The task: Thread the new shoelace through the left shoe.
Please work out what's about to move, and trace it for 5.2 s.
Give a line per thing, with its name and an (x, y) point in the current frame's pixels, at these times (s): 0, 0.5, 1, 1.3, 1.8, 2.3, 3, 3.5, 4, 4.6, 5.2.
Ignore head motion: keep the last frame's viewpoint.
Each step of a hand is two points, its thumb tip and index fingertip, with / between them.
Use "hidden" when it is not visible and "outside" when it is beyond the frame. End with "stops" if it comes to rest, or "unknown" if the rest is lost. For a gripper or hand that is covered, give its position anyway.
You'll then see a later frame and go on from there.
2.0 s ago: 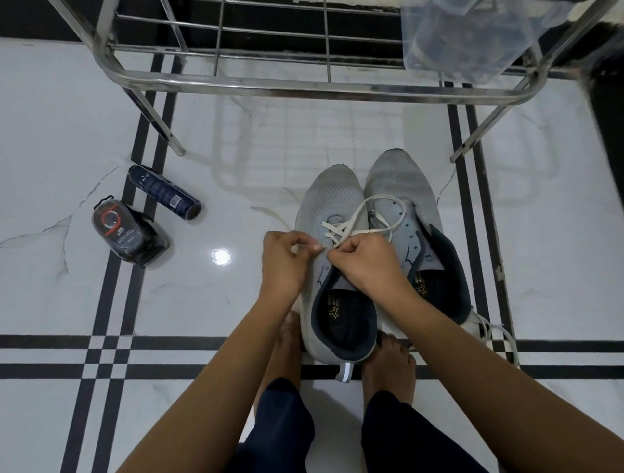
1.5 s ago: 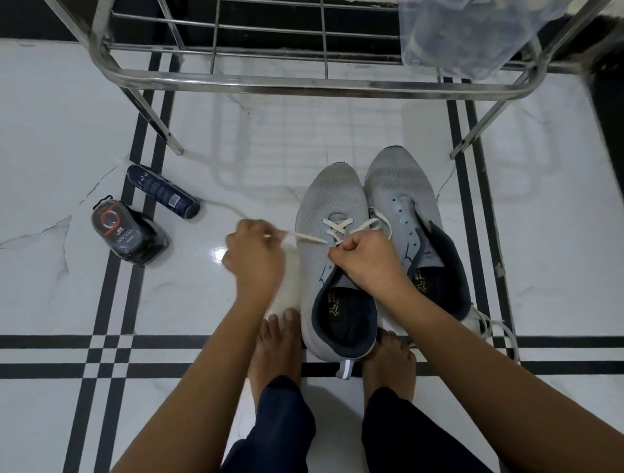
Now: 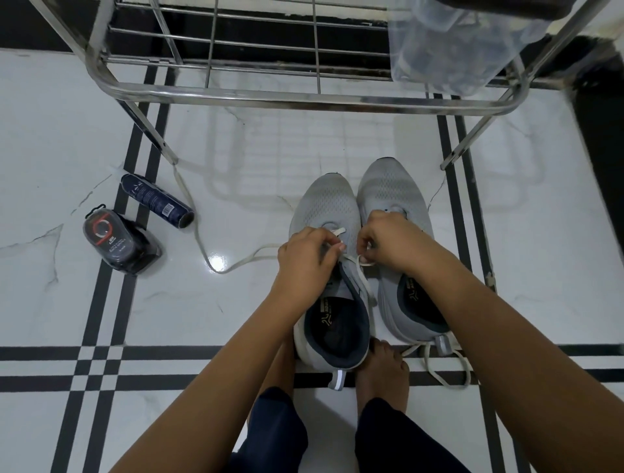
white shoelace: (343, 244) (333, 238) (340, 235) (334, 236) (350, 229) (334, 236) (331, 241) (327, 242) stops
left hand: (342, 240)/(338, 240) (331, 232)/(333, 215) (343, 237)/(345, 228) (323, 228)/(321, 235) (364, 237)/(352, 226) (334, 224)/(331, 244) (330, 241)/(327, 256) (311, 271)/(317, 266) (309, 262)/(315, 258) (234, 241)/(232, 239) (303, 247)/(294, 255)
right hand: (359, 255)/(357, 253) (337, 235)/(343, 227) (350, 231)/(347, 217) (350, 239)/(338, 220) (352, 209)/(354, 209) (335, 236)/(328, 229) (334, 257)/(331, 256) (328, 257)/(327, 261) (324, 257)/(323, 263) (323, 262)/(328, 274) (323, 262)/(333, 277)

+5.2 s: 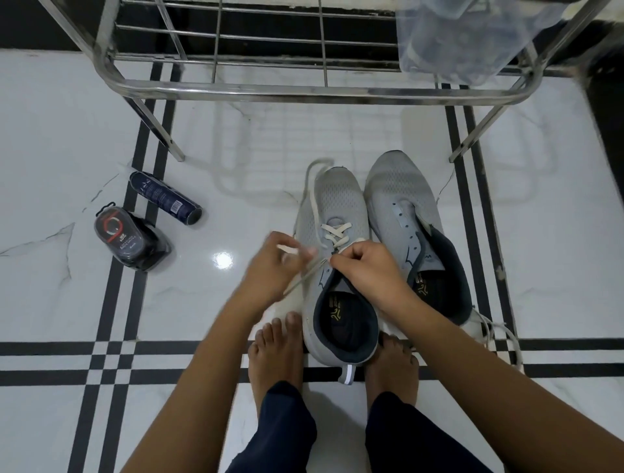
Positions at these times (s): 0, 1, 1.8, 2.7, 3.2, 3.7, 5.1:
white shoelace: (333, 236) (336, 222) (336, 232) (345, 230) (337, 231) (342, 232) (344, 233)
left hand: (310, 243)/(302, 250) (343, 227)/(338, 223) (312, 227)/(312, 223) (364, 238)/(366, 238) (318, 221)/(311, 233) (333, 231)/(329, 221) (350, 249)/(351, 248)
right hand: (331, 257)/(341, 272) (341, 230)/(332, 228) (355, 227)/(353, 223) (350, 225)/(348, 222) (359, 222)/(361, 221) (359, 233)/(358, 224) (343, 272)/(348, 262)

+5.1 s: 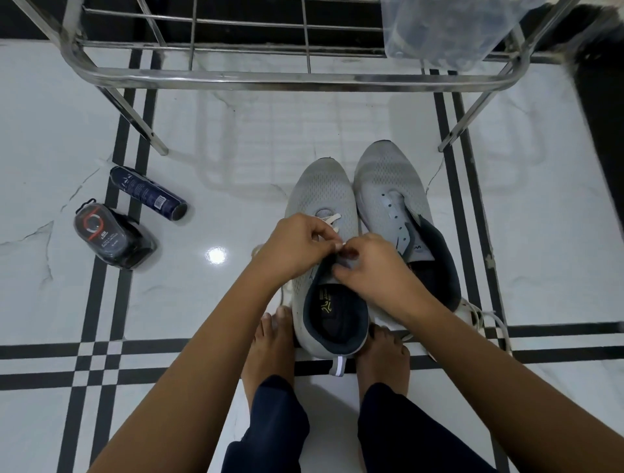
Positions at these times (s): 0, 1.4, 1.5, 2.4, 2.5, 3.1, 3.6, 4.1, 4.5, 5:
left hand: (339, 241)/(340, 240) (333, 247)/(337, 243) (332, 245)/(334, 241) (328, 250)/(329, 255) (327, 250)/(327, 257) (351, 275)/(357, 254) (347, 272)/(339, 263) stops
right hand: (332, 265)/(337, 255) (353, 251)/(345, 247) (352, 248)/(344, 244) (354, 251)/(345, 250) (355, 254)/(345, 249) (371, 229)/(364, 231) (344, 260)/(352, 265) (378, 210)/(395, 227) (362, 223)/(367, 238) (346, 239)/(364, 243)

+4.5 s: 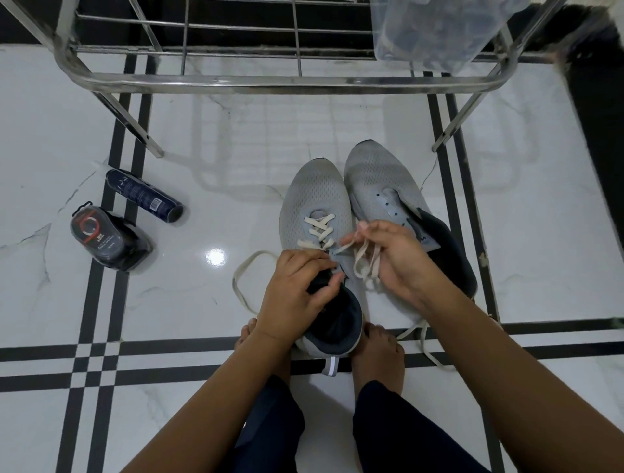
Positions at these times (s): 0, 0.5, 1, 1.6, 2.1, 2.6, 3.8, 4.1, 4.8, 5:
white shoelace: (327, 236) (324, 233) (322, 232) (320, 229) (332, 256) (334, 238) (325, 237) (326, 238) (324, 221) (330, 239)
left hand: (339, 270)/(333, 261) (340, 270)/(334, 261) (288, 248)/(290, 251) (315, 260)/(318, 262) (333, 257)/(331, 253) (315, 225)/(315, 230) (332, 260)/(331, 257) (337, 260)/(335, 254) (333, 261)/(339, 240) (351, 288)/(346, 270)
right hand: (355, 222)/(360, 237) (339, 238)/(357, 242) (335, 250)/(347, 259) (312, 237)/(329, 264) (339, 258)/(337, 269) (348, 243)/(349, 254) (346, 262)/(345, 262) (351, 261)/(352, 263) (352, 255)/(349, 257) (396, 238)/(399, 239)

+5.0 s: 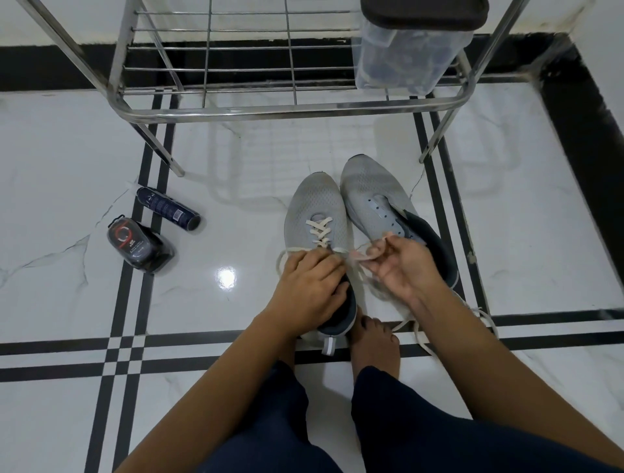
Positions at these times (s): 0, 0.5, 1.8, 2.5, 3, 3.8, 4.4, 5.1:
white shoelace: (326, 238) (338, 248) (345, 245) (331, 244) (328, 239) (327, 242) (322, 246) (319, 242)
left hand: (344, 278)/(341, 265) (343, 282)/(335, 265) (329, 236)/(331, 253) (332, 239)/(337, 264) unknown
right hand: (383, 236)/(383, 235) (368, 225)/(367, 235) (356, 228)/(359, 220) (328, 243)/(319, 227) (340, 239)/(336, 240) (347, 247)/(344, 249) (333, 260)/(334, 259) (319, 251)/(318, 253)

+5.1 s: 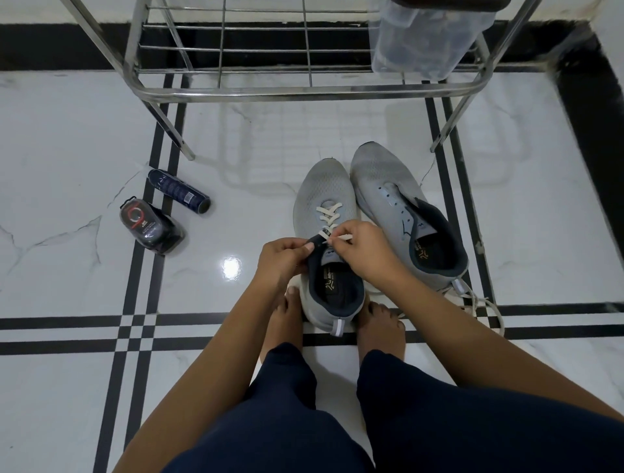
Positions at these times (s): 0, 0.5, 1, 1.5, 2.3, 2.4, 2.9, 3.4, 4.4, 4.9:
white shoelace: (330, 226) (329, 226) (329, 221) (327, 227) (329, 225) (327, 228) (326, 228) (330, 224) (331, 209) (330, 211)
left hand: (310, 246)/(314, 246) (310, 246)/(313, 245) (310, 241)/(312, 243) (258, 225)/(260, 223) (296, 231)/(300, 233) (255, 231)/(257, 228) (288, 234)/(291, 235) (319, 235)/(316, 249) (329, 222)/(332, 221) (333, 213)/(334, 224)
right hand: (330, 236)/(328, 237) (327, 239)/(325, 239) (325, 241)/(325, 243) (329, 249)/(341, 249) (336, 240)/(348, 248) (340, 236)/(350, 245) (335, 244)/(347, 250) (353, 225)/(355, 227) (331, 215)/(332, 212) (340, 223)/(333, 217)

